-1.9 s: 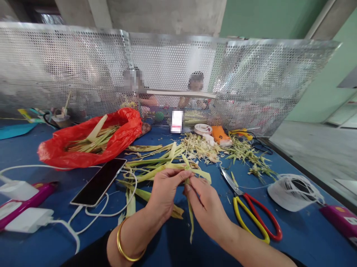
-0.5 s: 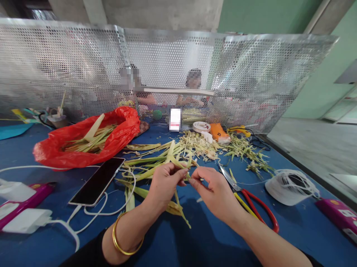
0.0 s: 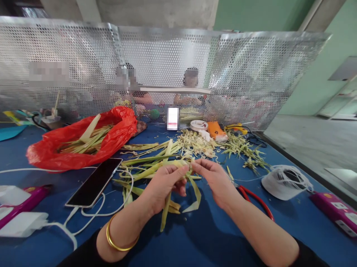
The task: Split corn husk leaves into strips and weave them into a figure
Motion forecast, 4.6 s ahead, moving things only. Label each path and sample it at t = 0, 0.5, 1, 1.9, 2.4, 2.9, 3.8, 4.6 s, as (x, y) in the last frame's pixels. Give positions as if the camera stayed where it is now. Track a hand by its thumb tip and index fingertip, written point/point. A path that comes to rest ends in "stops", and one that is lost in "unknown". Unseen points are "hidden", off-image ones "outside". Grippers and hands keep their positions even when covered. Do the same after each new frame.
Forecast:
partly woven corn husk figure: (189, 171) (190, 178) (193, 178) (185, 164) (178, 160) (194, 170) (187, 164) (190, 170)
left hand: (191, 166)/(188, 178) (194, 171)/(188, 184) (200, 182)/(196, 197) (185, 160)/(186, 164) (184, 155)/(181, 154) (200, 171)/(198, 170) (188, 159)/(186, 157) (194, 163)/(189, 156)
right hand: (192, 163)/(192, 170) (200, 159)/(201, 152) (191, 170)/(191, 175) (190, 170)/(192, 178) (210, 153)/(207, 151) (199, 163)/(199, 170) (198, 163)/(195, 161) (186, 175)/(189, 184)

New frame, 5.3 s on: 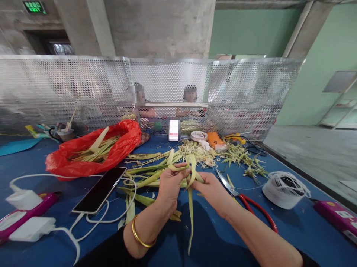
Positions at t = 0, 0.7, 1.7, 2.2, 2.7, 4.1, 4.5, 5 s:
partly woven corn husk figure: (190, 174) (198, 172) (201, 177) (179, 158) (187, 176) (191, 175) (193, 174) (199, 175)
right hand: (186, 179)/(192, 189) (201, 166)/(199, 169) (212, 158)/(206, 162) (203, 162)/(202, 159) (194, 175)/(192, 166) (198, 173)/(195, 178) (198, 168)/(199, 174) (200, 167)/(200, 172)

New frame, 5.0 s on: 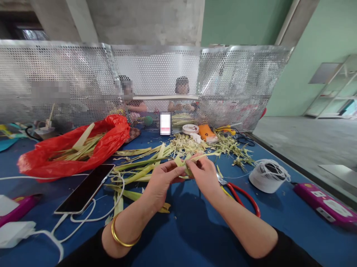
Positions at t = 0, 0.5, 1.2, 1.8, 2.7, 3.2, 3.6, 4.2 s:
partly woven corn husk figure: (186, 168) (172, 162) (186, 168) (179, 164) (180, 164) (181, 166) stops
left hand: (185, 167)/(186, 166) (171, 159)/(167, 160) (189, 172)/(190, 178) (181, 165)/(176, 166) (180, 165)/(177, 168) (180, 165)/(178, 167) (181, 168)/(181, 169) (182, 167)/(181, 169)
right hand: (187, 160)/(188, 165) (195, 155)/(206, 137) (186, 158)/(192, 168) (186, 165)/(183, 161) (191, 165)/(197, 177) (193, 167)/(198, 178) (190, 167)/(195, 178) (189, 164)/(192, 171)

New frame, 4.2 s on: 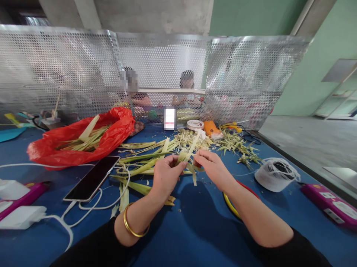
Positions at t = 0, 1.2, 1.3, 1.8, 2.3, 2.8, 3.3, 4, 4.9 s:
partly woven corn husk figure: (187, 161) (203, 182) (205, 189) (200, 181) (189, 165) (193, 170) (177, 161) (174, 164) (183, 158)
left hand: (188, 162)/(187, 163) (201, 186)/(201, 191) (205, 193)/(205, 197) (206, 188)/(197, 193) (194, 164)/(195, 168) (197, 169)/(199, 174) (182, 154)/(182, 156) (181, 152)/(181, 157) (184, 154)/(180, 159)
right hand: (195, 158)/(198, 166) (194, 157)/(197, 164) (198, 151)/(200, 159) (199, 147)/(199, 152) (209, 142)/(211, 145) (198, 148)/(197, 157) (183, 169)/(182, 170) (184, 173)/(188, 180) (190, 162)/(194, 172)

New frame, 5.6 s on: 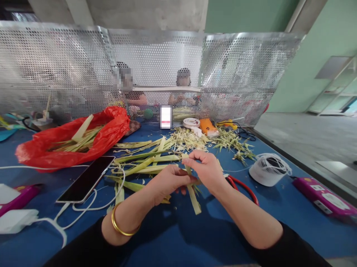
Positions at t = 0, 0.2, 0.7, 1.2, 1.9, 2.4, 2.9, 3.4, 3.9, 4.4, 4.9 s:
partly woven corn husk figure: (190, 179) (191, 181) (180, 159) (187, 167) (183, 164) (179, 156) (178, 158) (176, 154) (179, 156) (179, 158) (184, 163)
left hand: (198, 179)/(196, 188) (198, 183)/(196, 193) (180, 151)/(183, 163) (193, 168)/(194, 173) (186, 158)/(190, 164) (185, 157)/(185, 157) (182, 155)/(180, 160) (179, 154)/(181, 153) (186, 159)/(186, 160) (185, 159)/(183, 159) (191, 161)/(191, 167)
right hand: (184, 159)/(189, 166) (183, 160)/(189, 167) (195, 145)/(195, 156) (188, 153)/(190, 159) (203, 141)/(201, 144) (178, 165)/(179, 173) (180, 167)/(185, 180) (186, 162)/(187, 168) (186, 161)/(189, 171) (187, 160)/(190, 171) (185, 157)/(185, 163)

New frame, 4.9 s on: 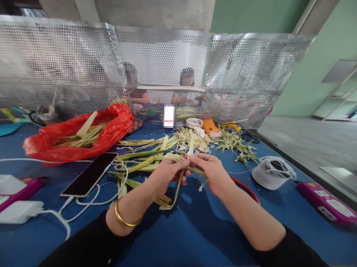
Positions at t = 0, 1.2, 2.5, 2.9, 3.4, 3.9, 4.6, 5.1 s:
partly woven corn husk figure: (187, 162) (193, 173) (181, 155) (180, 160) (186, 157) (193, 149) (185, 159) (187, 161)
left hand: (194, 160)/(194, 166) (197, 178)/(197, 184) (185, 153)/(187, 156) (185, 154)/(184, 155) (188, 155)/(190, 156) (157, 142)/(159, 135) (188, 157)/(190, 158) (190, 161)/(191, 163)
right hand: (189, 156)/(188, 162) (187, 162)/(191, 169) (194, 153)/(195, 159) (180, 169)/(182, 181) (191, 156)/(188, 152) (200, 151)/(197, 153) (193, 156)/(194, 159) (194, 155)/(193, 160)

